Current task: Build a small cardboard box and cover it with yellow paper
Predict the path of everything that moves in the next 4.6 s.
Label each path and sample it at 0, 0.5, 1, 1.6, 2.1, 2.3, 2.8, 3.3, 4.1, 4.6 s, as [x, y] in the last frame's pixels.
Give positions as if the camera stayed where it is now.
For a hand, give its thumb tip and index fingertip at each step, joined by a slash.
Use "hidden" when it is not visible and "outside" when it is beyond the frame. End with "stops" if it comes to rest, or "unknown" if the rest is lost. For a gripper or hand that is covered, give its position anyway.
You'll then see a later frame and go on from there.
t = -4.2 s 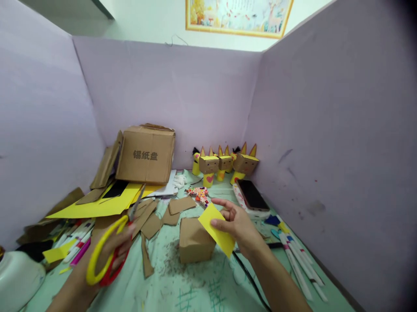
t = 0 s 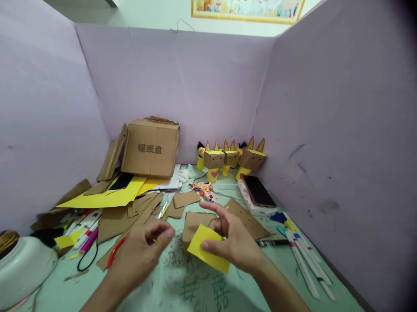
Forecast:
small yellow paper rectangle: [209, 248] [203, 222] [206, 225] [203, 228] stops
small cardboard box: [196, 230] [196, 230] [196, 230] [196, 230] [196, 230] [196, 230] [196, 230] [196, 230] [202, 238] [200, 239]
left hand: [173, 229]/[171, 237] [191, 218]/[186, 223] [194, 220]/[185, 229] [194, 223]/[183, 232] [195, 222]/[184, 233] [195, 223]/[183, 231] [196, 223]/[183, 233] [190, 222]/[183, 223] [193, 239]/[198, 224] [185, 243]/[198, 229]
right hand: [200, 248]/[199, 207] [212, 222]/[213, 200] [217, 220]/[219, 207] [213, 223]/[217, 211] [215, 223]/[218, 213] [217, 224]/[219, 215] [216, 225]/[218, 214] [219, 224]/[222, 213] [216, 240]/[208, 232] [212, 242]/[206, 234]

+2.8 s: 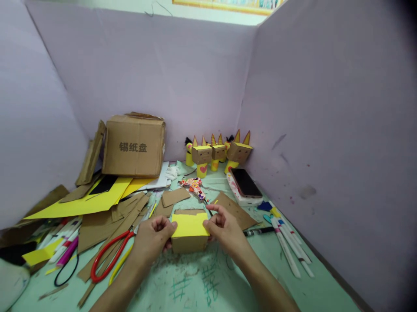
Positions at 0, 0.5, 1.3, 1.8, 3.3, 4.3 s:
left hand: [182, 222]/[170, 233] [176, 222]/[170, 223] [179, 239]/[184, 222] [172, 243]/[185, 228] [176, 242]/[174, 232] [178, 243]/[174, 231]
right hand: [203, 221]/[206, 210] [206, 220]/[209, 208] [203, 237]/[194, 230] [199, 239]/[193, 232] [196, 243]/[198, 228] [193, 245]/[205, 203]

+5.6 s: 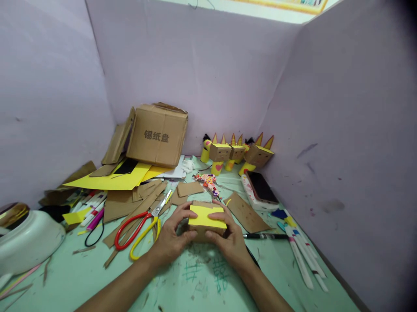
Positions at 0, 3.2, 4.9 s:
red and yellow scissors: [145, 224] [174, 226] [159, 219]
small yellow paper rectangle: [207, 217] hidden [220, 214]
small cardboard box: [207, 228] [220, 254] [215, 228]
left hand: [195, 231]/[195, 218] [160, 233]/[188, 219] [160, 221]/[167, 212]
right hand: [206, 232]/[210, 218] [237, 242]/[210, 226] [219, 236]/[224, 217]

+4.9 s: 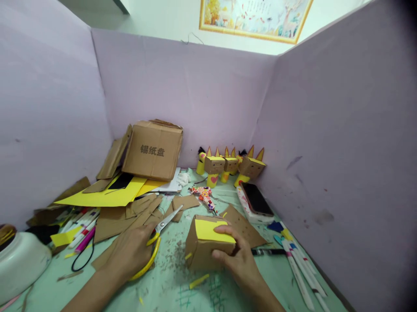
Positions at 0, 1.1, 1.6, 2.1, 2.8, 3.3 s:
red and yellow scissors: [152, 237] [143, 234] stops
small yellow paper rectangle: [214, 231] [205, 235] [206, 235] [203, 238] [170, 211] [219, 269]
small cardboard box: [208, 245] [205, 243] [205, 242] [203, 236] [196, 219] [196, 219]
left hand: [153, 239]/[161, 229] [196, 247]/[199, 224] [186, 236]/[185, 218] [191, 238]/[186, 232] [162, 219]/[154, 224] [202, 264]/[195, 273]
right hand: [213, 254]/[217, 233] [205, 251]/[215, 214] [204, 250]/[219, 215] [206, 250]/[217, 219] [201, 222]/[213, 199] [218, 266]/[224, 280]

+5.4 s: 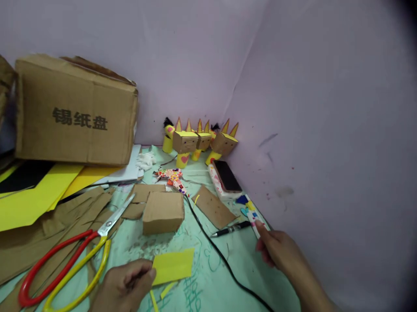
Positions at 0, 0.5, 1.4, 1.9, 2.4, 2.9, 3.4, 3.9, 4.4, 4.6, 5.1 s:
small cardboard box: [164, 213] [164, 213] [164, 214] [152, 212] [150, 209] [151, 211] [151, 212] [150, 211] stops
floral hot glue gun: [172, 178] [172, 180] [208, 184] [208, 200] [198, 212] [188, 226] [186, 229] [188, 226] [195, 217] [198, 213] [202, 207]
right hand: [253, 226]/[259, 254] [179, 183]/[186, 191] [203, 200]/[202, 194] [207, 225]/[202, 218] unknown

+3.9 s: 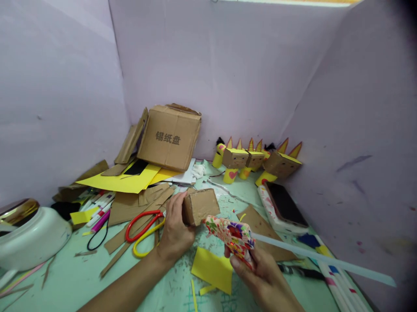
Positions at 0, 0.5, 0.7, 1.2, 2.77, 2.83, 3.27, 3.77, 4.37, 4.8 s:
small cardboard box: [201, 207] [200, 206] [199, 206] [199, 206] hidden [206, 216] [207, 218] [206, 215] stops
floral hot glue gun: [232, 236] [240, 229] [244, 228] [249, 223] [242, 230] [240, 232] [238, 233] [235, 236] [249, 227] [254, 222]
right hand: [230, 253]/[225, 253] [237, 244]/[230, 236] [239, 241]/[233, 234] [244, 236]/[240, 227] [238, 244]/[233, 244] [236, 248]/[230, 246] [234, 250]/[227, 243] [232, 253]/[225, 245] [244, 242]/[239, 248] [250, 237]/[247, 239]

